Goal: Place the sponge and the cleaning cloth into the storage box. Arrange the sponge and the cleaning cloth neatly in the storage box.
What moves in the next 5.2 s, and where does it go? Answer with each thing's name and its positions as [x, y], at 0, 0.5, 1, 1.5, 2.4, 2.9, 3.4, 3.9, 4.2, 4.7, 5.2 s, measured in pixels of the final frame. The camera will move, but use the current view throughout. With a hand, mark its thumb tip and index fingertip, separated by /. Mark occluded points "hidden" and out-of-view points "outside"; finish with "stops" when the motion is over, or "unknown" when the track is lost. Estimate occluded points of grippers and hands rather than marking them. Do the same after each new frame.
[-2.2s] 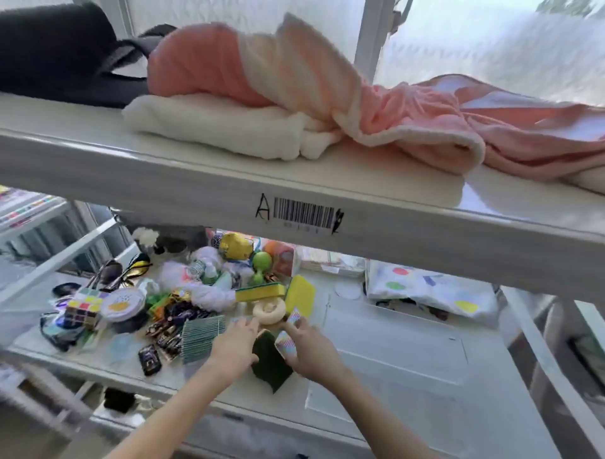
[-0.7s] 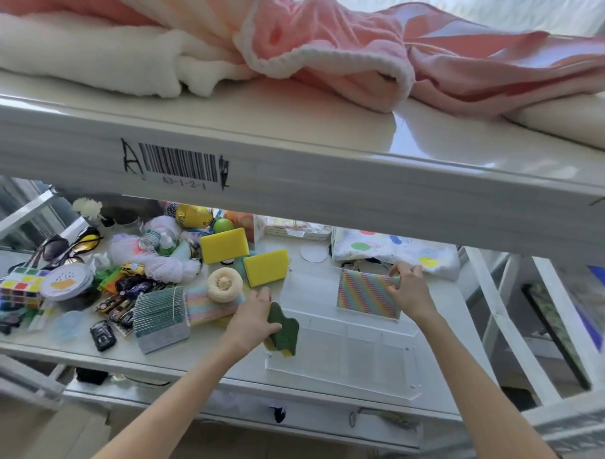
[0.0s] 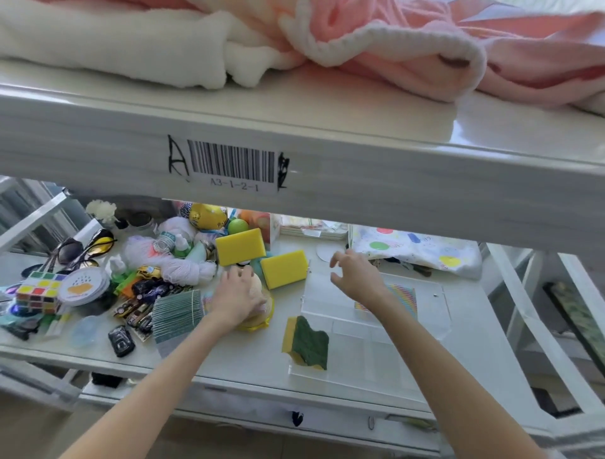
rainbow striped cleaning cloth: [231, 312] [231, 312] [231, 312] [231, 312] [231, 312] [231, 312] [245, 306] [250, 315] [252, 306] [348, 305] [368, 283]
yellow rectangular sponge: [285, 269] [276, 271] [290, 230] [334, 292] [348, 296] [332, 295] stops
yellow rectangular sponge: [240, 247] [240, 247] [240, 247] [240, 247] [240, 247] [240, 247] [240, 247] [230, 264] [237, 249] [406, 289] [413, 300]
beige round scrubber: [251, 287] [245, 283] [248, 280] [281, 285] [348, 346] [346, 355] stops
left hand: [268, 295]/[251, 274] [250, 303]/[247, 270] [258, 294]/[246, 259] [293, 302]/[282, 263] [357, 366]/[355, 335] [287, 309]/[285, 296] [250, 329]/[250, 287] [249, 338]/[253, 293] [250, 329]/[255, 283] [341, 332]/[349, 280] [365, 307]/[367, 263]
right hand: [333, 269]/[333, 261] [285, 279]/[270, 251] [285, 249]/[295, 204] [321, 293]/[329, 278] [358, 288]/[359, 283] [295, 271]/[296, 265] [263, 273]/[265, 261] [245, 275]/[239, 248] [245, 263]/[244, 236] [412, 305]/[408, 282] [419, 307]/[415, 295]

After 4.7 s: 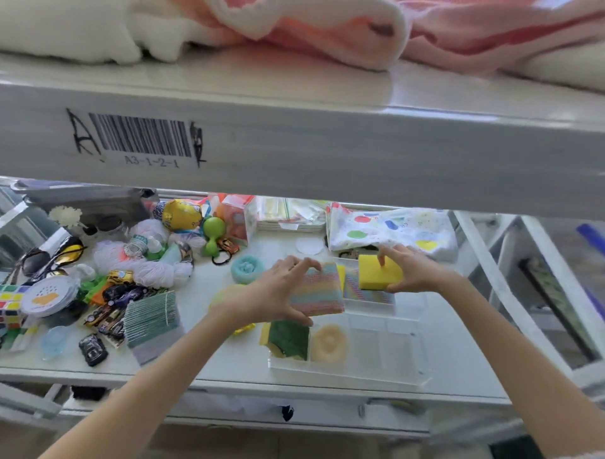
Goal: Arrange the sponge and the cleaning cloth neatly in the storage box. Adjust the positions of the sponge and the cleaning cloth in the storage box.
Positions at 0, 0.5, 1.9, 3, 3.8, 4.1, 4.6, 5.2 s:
rainbow striped cleaning cloth: [316, 291] [341, 270] [327, 275] [327, 275] [327, 275] [327, 275] [333, 275] [361, 266]
yellow rectangular sponge: [379, 273] [386, 284] [386, 283] [386, 283] [386, 283] [386, 283] [379, 282] [409, 264]
teal round scrubber: [247, 269] [247, 269] [239, 274] [419, 345] [403, 351] stops
yellow-rimmed round sponge pad: [230, 305] [230, 305] [225, 322] [369, 337] [365, 323] [368, 338] stops
left hand: [315, 320]/[321, 268] [340, 294]/[341, 250] [228, 349]/[229, 293] [367, 364]/[376, 317] [389, 360]/[371, 333] [353, 295]/[347, 277] [325, 292]/[325, 266] [350, 285]/[356, 249]
right hand: [387, 289]/[382, 267] [394, 290]/[391, 278] [240, 281]/[234, 263] [422, 361]/[413, 334] [399, 349]/[394, 331] [395, 298]/[391, 284] [388, 299]/[378, 273] [409, 281]/[403, 250]

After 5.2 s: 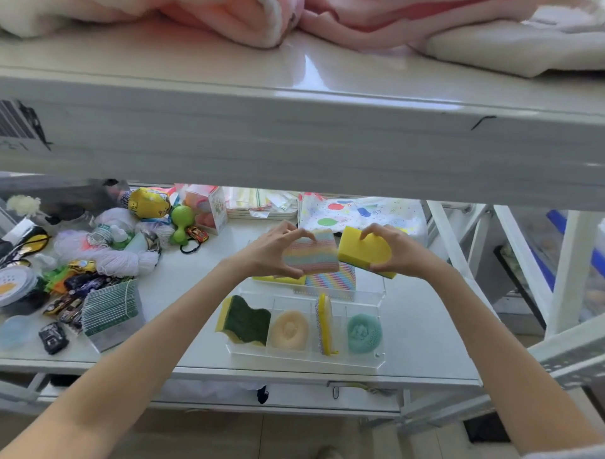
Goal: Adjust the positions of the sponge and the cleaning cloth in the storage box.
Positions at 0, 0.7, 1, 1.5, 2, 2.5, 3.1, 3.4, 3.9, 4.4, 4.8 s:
rainbow striped cleaning cloth: [311, 253] [344, 273] [342, 273] [315, 277] [315, 277] [328, 270] [326, 269] [322, 272] [330, 273] [336, 272] [336, 275]
yellow rectangular sponge: [280, 278] [280, 278] [280, 278] [280, 278] [280, 278] [280, 278] [274, 276] [268, 258] [278, 267] [280, 278] [277, 278]
yellow rectangular sponge: [367, 251] [393, 242] [362, 241] [270, 259] [277, 257] [278, 261] [280, 263] [275, 239] [283, 248] [286, 263] [282, 264]
left hand: [307, 272]/[315, 236] [339, 285]/[343, 264] [333, 280]/[333, 271] [245, 264]/[248, 256] [264, 267]/[267, 246] [272, 279]/[288, 242] [272, 281]/[302, 244] [269, 259]/[293, 213] [278, 268]/[302, 222] [290, 281]/[301, 241] [291, 277]/[304, 248]
right hand: [367, 267]/[361, 237] [394, 257]/[386, 227] [362, 256]/[356, 227] [274, 273]/[264, 247] [319, 267]/[314, 249] [342, 290]/[327, 256] [333, 288]/[321, 259] [320, 282]/[306, 261] [311, 282]/[311, 281] [325, 278]/[316, 264] [333, 282]/[325, 270]

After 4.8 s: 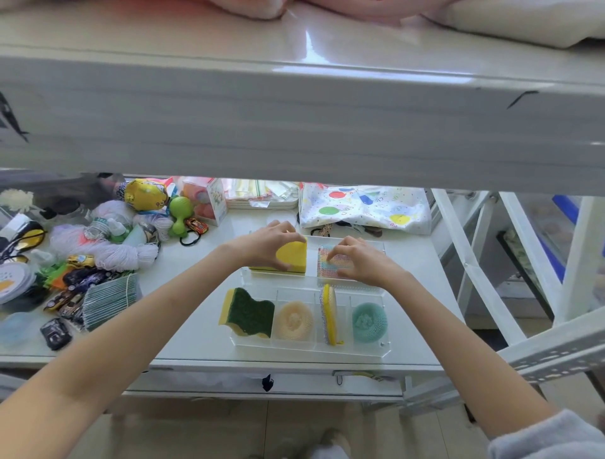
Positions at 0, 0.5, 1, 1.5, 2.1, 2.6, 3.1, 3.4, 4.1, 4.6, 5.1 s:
yellow-rimmed round sponge pad: [329, 314] [329, 314] [329, 314] [318, 317] [315, 312] [322, 316] [324, 317] [329, 318] stops
left hand: [294, 267]/[306, 238] [292, 266]/[304, 248] [270, 273]/[270, 256] [244, 306]/[246, 288] [244, 306]/[246, 288] [245, 306]/[246, 289] [249, 306]/[248, 288] [251, 301]/[249, 278] [299, 325]/[298, 308] stops
right hand: [337, 272]/[329, 260] [337, 271]/[329, 258] [325, 276]/[322, 266] [319, 335]/[311, 307] [309, 319]/[306, 292] [316, 321]/[319, 302] [317, 319]/[317, 302] [339, 314]/[337, 295] [349, 334]/[347, 309] [356, 333]/[347, 308] [359, 331]/[354, 312]

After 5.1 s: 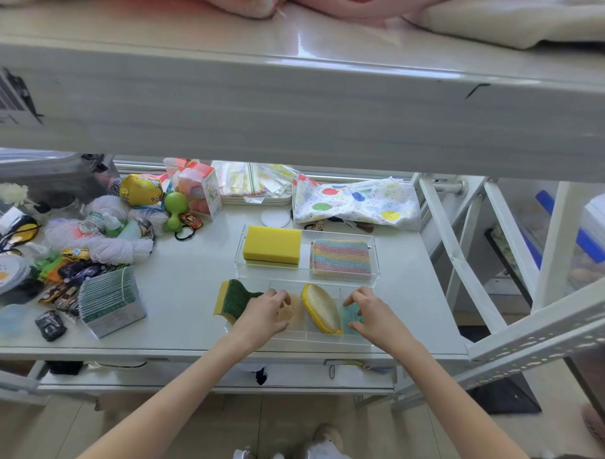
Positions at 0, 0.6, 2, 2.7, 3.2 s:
yellow-rimmed round sponge pad: [320, 309] [320, 309] [320, 309] [312, 303] [309, 301]
left hand: [291, 318]/[290, 301] [306, 326]/[294, 292] [287, 315]/[291, 295] [237, 295]/[235, 275] [236, 301]/[236, 282]
right hand: [350, 321]/[345, 303] [343, 314]/[340, 299] [349, 317]/[343, 301] [305, 310]/[304, 291] [307, 312]/[304, 298]

